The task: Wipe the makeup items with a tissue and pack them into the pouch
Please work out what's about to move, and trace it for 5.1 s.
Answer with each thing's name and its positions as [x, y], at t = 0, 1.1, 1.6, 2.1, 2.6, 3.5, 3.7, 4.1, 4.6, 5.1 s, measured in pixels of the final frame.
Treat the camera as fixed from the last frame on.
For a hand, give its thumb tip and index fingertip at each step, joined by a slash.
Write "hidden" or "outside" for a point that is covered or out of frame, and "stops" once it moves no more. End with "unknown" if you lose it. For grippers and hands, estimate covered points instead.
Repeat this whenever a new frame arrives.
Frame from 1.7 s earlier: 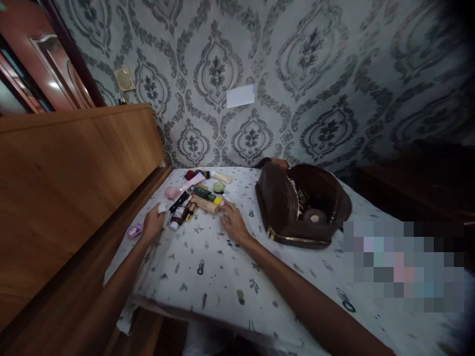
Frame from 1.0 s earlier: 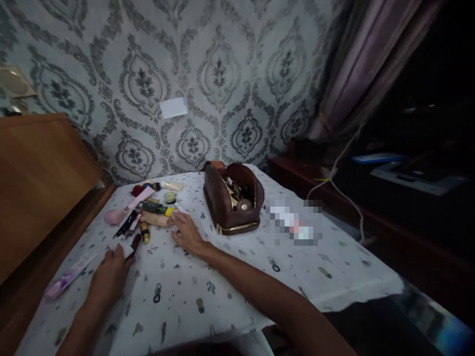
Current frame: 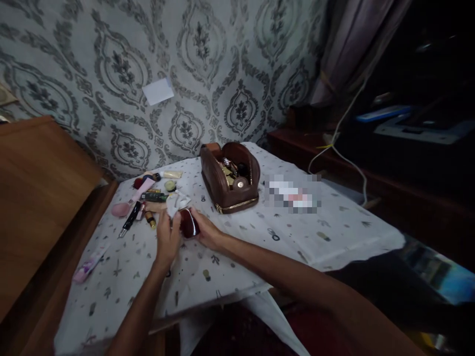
white tissue: [175, 205] [181, 223] [190, 232] [189, 229] [181, 224] [190, 226] [191, 223] [191, 225] [195, 229] [187, 222]
dark red bottle with white cap: [188, 223] [192, 221] [197, 213] [195, 215] [192, 220] [194, 215] [195, 217] [191, 215] [191, 217] [194, 218]
left hand: [177, 213]/[179, 205] [180, 220]/[180, 213] [196, 228]/[194, 221] [195, 228]/[193, 237] [180, 221]/[185, 218] [188, 229]/[192, 220] [196, 230]/[189, 212] [194, 233]/[192, 216] [195, 233]/[197, 221] [197, 229]/[183, 211]
right hand: [188, 205]/[180, 216] [192, 204]/[184, 214] [202, 199]/[193, 204] [195, 199]/[189, 206] [188, 207]/[186, 208] [192, 206]/[192, 207] [190, 208]/[192, 207] [195, 197]/[188, 210] [193, 199]/[186, 209] [191, 205]/[191, 207]

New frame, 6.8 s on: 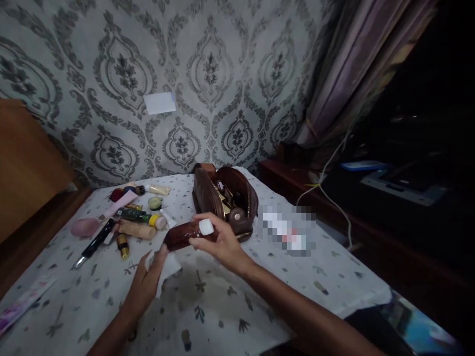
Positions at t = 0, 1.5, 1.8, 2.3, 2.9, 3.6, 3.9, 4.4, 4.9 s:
dark red bottle with white cap: [187, 234] [236, 211] [236, 213] [239, 209] stops
right hand: [189, 241]/[193, 220] [247, 212]/[239, 214] [246, 211]/[247, 216] [240, 221]/[244, 222] [242, 210]/[240, 179] [234, 212]/[254, 184] [238, 218]/[245, 194] [242, 217]/[244, 196] [236, 217]/[231, 209]

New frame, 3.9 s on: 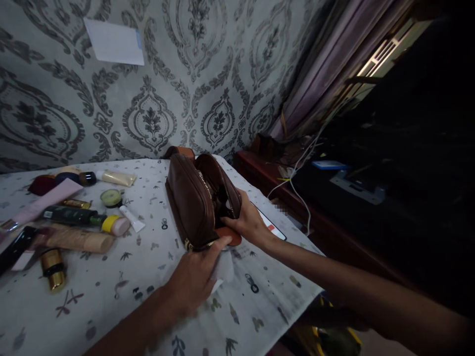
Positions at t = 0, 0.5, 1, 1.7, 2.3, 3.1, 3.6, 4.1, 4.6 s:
white tissue: [224, 268] [222, 268] [222, 267] [223, 274] [155, 293] outside outside outside [51, 328]
black tube with silver tip: [16, 249] [16, 249] [16, 249] [16, 249] [16, 249] [16, 249] [10, 246] [53, 277] [94, 297]
left hand: [207, 278]/[229, 239] [209, 279]/[227, 238] [222, 274]/[223, 236] [217, 268]/[224, 236] [144, 308]/[164, 268] outside outside outside [33, 343]/[58, 297]
right hand: [223, 218]/[231, 189] [227, 217]/[230, 192] [226, 221]/[220, 211] [217, 227]/[216, 220] [224, 228]/[211, 230] unknown

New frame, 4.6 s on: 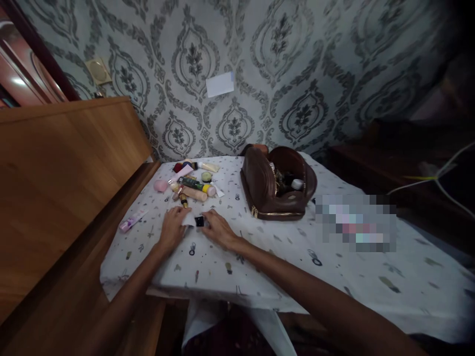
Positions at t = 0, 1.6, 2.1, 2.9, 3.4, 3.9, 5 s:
white tissue: [189, 220] hidden hidden [214, 199] [219, 207] [217, 208] [213, 187]
black tube with silver tip: [200, 222] [193, 224] [215, 201] [212, 204] [224, 206] [224, 207] [209, 210]
small jar with yellow lid: [209, 190] [209, 190] [209, 190] [209, 190] [209, 190] [209, 190] [220, 197]
right hand: [202, 228]/[199, 217] [203, 233]/[201, 226] [212, 220]/[214, 217] [221, 198]/[222, 191] [237, 196]/[237, 202] [235, 197]/[233, 204] [229, 208]/[224, 206]

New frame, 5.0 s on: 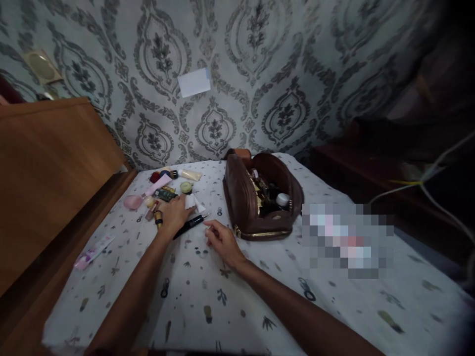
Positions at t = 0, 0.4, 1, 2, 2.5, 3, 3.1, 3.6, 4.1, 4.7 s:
white tissue: [190, 202] [195, 218] [192, 230] [190, 234] [188, 235] [187, 236] [186, 240] [202, 244] [203, 242] [199, 237]
small jar with yellow lid: [199, 212] [203, 216] [201, 235] [198, 241] [195, 246] [195, 247] [196, 248] [204, 243] stops
left hand: [192, 204]/[184, 200] [201, 218]/[197, 205] [195, 227]/[202, 223] [197, 224]/[198, 223] unknown
right hand: [205, 230]/[201, 226] [210, 219]/[203, 219] [196, 241]/[195, 226] [207, 255]/[200, 231] [203, 252]/[199, 234] [205, 251]/[201, 233] [207, 250]/[202, 234] [209, 250]/[203, 237] [212, 248]/[204, 227] [213, 252]/[204, 232]

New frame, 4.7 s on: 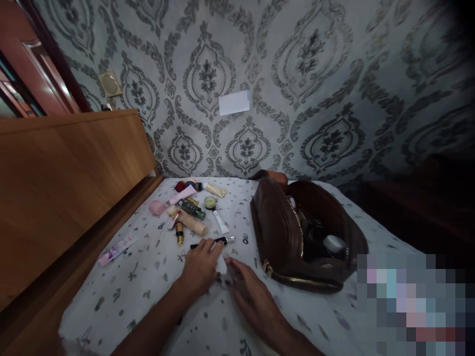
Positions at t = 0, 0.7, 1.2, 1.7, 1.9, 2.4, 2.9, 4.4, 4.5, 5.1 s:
white tissue: [220, 264] [217, 259] [217, 258] [217, 258] [217, 258] [216, 261] [208, 252] hidden hidden [209, 208]
small jar with yellow lid: [226, 272] [224, 266] [224, 266] [224, 267] [224, 267] [223, 266] [214, 257] [212, 253] stops
cream cosmetic tube: [215, 190] [215, 190] [215, 190] [215, 190] [215, 190] [215, 190] [215, 190] [215, 190] [219, 189] [220, 199]
left hand: [217, 261]/[222, 244] [221, 255]/[221, 244] [217, 256]/[221, 244] [216, 256]/[222, 245] [221, 258]/[221, 245] [213, 257]/[220, 245] [203, 253]/[215, 238] [217, 192]/[216, 186] [217, 192]/[216, 185] [217, 211]/[215, 201]
right hand: [236, 287]/[227, 260] [224, 267]/[221, 248] [222, 270]/[217, 259] [222, 269]/[216, 258] [223, 269]/[216, 255] [224, 272]/[216, 253] [224, 273]/[216, 255] [228, 275]/[218, 253] [228, 275]/[218, 253] [230, 261]/[226, 245]

